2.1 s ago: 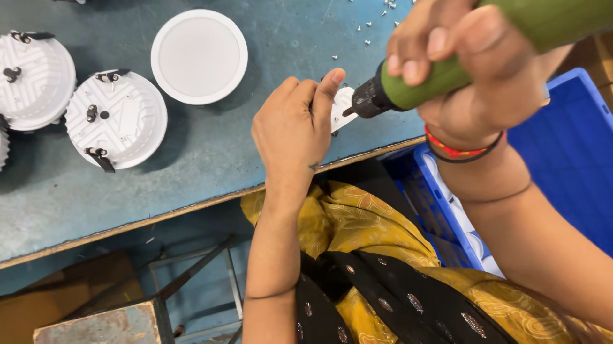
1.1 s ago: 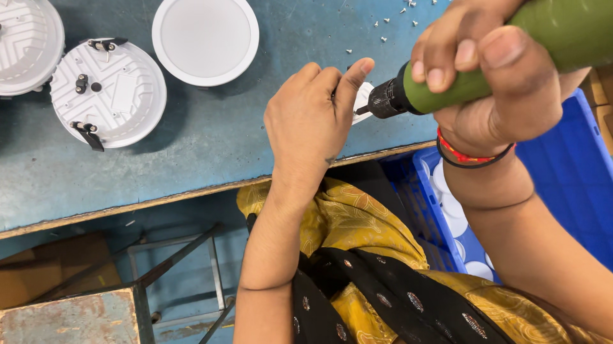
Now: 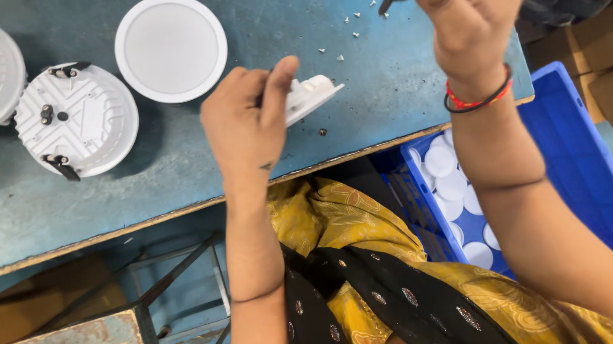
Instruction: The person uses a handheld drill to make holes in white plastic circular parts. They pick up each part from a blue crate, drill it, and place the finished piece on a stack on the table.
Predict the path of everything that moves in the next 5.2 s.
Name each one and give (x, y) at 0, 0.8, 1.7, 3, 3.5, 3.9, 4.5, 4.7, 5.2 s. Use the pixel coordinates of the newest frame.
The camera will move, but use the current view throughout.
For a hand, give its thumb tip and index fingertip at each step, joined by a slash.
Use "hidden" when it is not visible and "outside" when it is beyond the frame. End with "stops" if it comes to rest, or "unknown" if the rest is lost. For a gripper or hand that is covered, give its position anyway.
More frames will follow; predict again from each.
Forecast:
green electric drill: (387, 6) hidden (432, 40) (392, 28) (459, 26) (526, 25) outside stops
white round light housing: (305, 99) (293, 123) (324, 124) (319, 118) (262, 85) (283, 96) (305, 101) (305, 102) (309, 89)
white plastic diffuser disc: hidden hidden hidden hidden (302, 133) (399, 101) (412, 93) stops
left hand: (288, 66)/(279, 85) (304, 143)/(276, 102) (314, 115)/(303, 102) (310, 76)/(291, 81) (226, 34)/(226, 51) (280, 52)/(259, 40) (330, 70)/(315, 49) (323, 68)/(315, 48) (318, 47)/(319, 21)
right hand: outside/(423, 12) (320, 127)/(311, 99) outside (352, 16)/outside (284, 130)/(322, 54) (398, 75)/(410, 53) (325, 48)/(317, 48) (326, 38)/(317, 49) (325, 25)/(324, 40)

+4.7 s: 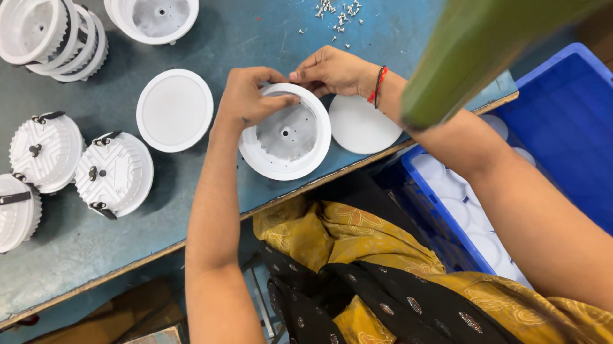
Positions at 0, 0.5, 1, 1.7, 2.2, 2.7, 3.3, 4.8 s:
white round light housing: (285, 132) (290, 119) (290, 142) (264, 143) (263, 115) (176, 12) outside hidden
white plastic diffuser disc: (365, 120) (365, 120) (365, 120) (365, 120) (365, 120) (364, 108) (363, 105) (596, 209)
left hand: (293, 101)/(285, 85) (289, 84)/(286, 62) (284, 115)/(271, 102) (272, 155)/(266, 151) (244, 123)/(240, 118) outside outside/(107, 5) (236, 145)/(231, 138)
right hand: (295, 74)/(292, 84) (296, 62)/(298, 75) (301, 85)/(294, 87) (290, 158)/(275, 132) (291, 112)/(276, 81) (354, 94)/(358, 74) (360, 85)/(361, 72) outside

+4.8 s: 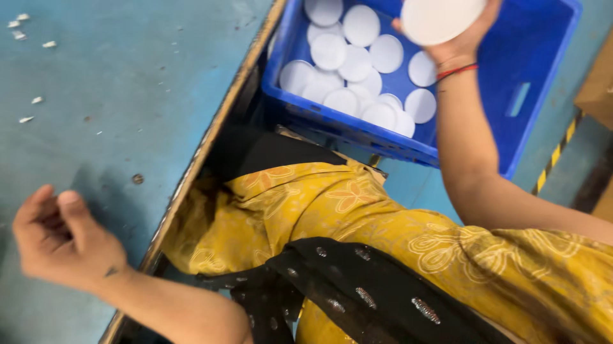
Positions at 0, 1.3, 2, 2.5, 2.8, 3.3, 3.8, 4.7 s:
white round light housing: hidden outside (18, 204) (40, 180) (63, 191) (8, 210) (12, 213) outside
white plastic diffuser disc: hidden outside (33, 211) hidden hidden hidden hidden hidden
left hand: (69, 194)/(51, 192) outside (33, 183)/outside (85, 167)/outside (38, 175)/(38, 173) outside/(34, 174) outside/(32, 164) outside/(42, 162)
right hand: outside (236, 91)/(230, 89) (108, 164)/(22, 91) (114, 136)/(66, 108) (122, 147)/(83, 124) unknown

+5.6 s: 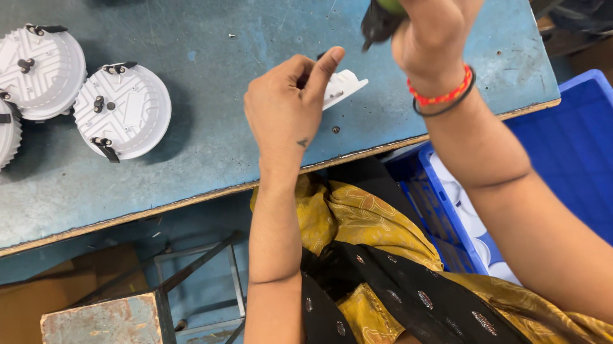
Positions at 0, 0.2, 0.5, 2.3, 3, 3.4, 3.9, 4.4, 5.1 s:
green electric drill: hidden hidden hidden (420, 62) (478, 63) (474, 68) (422, 49) hidden hidden
white round light housing: (335, 89) (333, 81) (318, 76) (343, 118) (338, 113) (338, 109) (330, 106) (342, 101) (318, 106)
left hand: (339, 53)/(320, 78) (331, 43)/(313, 64) (314, 25)/(298, 42) (334, 102)/(326, 100) (336, 103)/(322, 97) (335, 105)/(322, 97) (327, 93)/(313, 87) (335, 74)/(323, 76) (306, 81)/(299, 83)

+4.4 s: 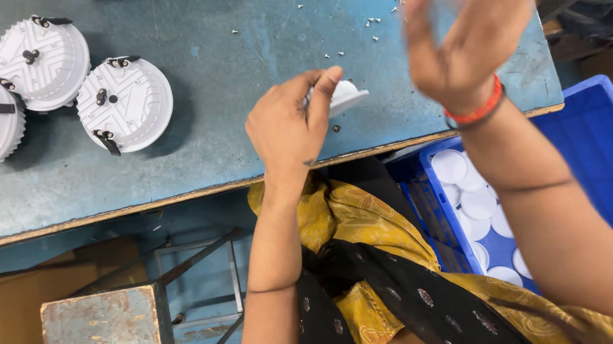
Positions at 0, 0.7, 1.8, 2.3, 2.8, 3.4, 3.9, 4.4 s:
white round light housing: (338, 98) (315, 104) (279, 128) (216, 22) outside outside outside outside
white plastic diffuser disc: hidden hidden (324, 136) (521, 182) hidden hidden hidden hidden
white round light housing: (125, 104) (125, 104) (125, 104) (125, 104) (125, 104) (125, 104) (125, 104) (129, 85)
left hand: (333, 72)/(322, 73) (304, 78)/(297, 80) (266, 175)/(248, 149) (173, 41)/(183, 18) outside outside outside (200, 102)/(126, 29)
right hand: (402, 19)/(401, 19) (350, 77)/(335, 77) (375, 124)/(324, 115) (520, 189)/(519, 188) (445, 220)/(449, 212) (429, 202)/(432, 196) (419, 189)/(422, 185) (425, 173)/(427, 168)

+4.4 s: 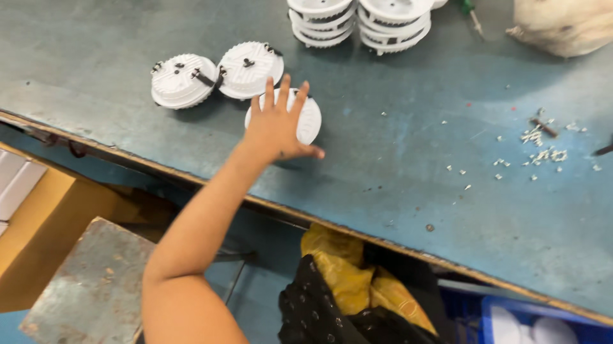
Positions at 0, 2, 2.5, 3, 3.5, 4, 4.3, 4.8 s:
green electric drill: (604, 149) hidden outside outside outside (599, 212) (604, 215) outside
white round light housing: (284, 118) (433, 245) (458, 243) (461, 240) (460, 240) (453, 228) (408, 208) (324, 242)
left hand: (316, 154)/(305, 83) (430, 224)/(424, 217) (465, 226)/(450, 219) (471, 226)/(456, 219) (468, 227)/(457, 219) (450, 208)/(441, 200) (397, 197)/(393, 179) (296, 238)/(311, 216)

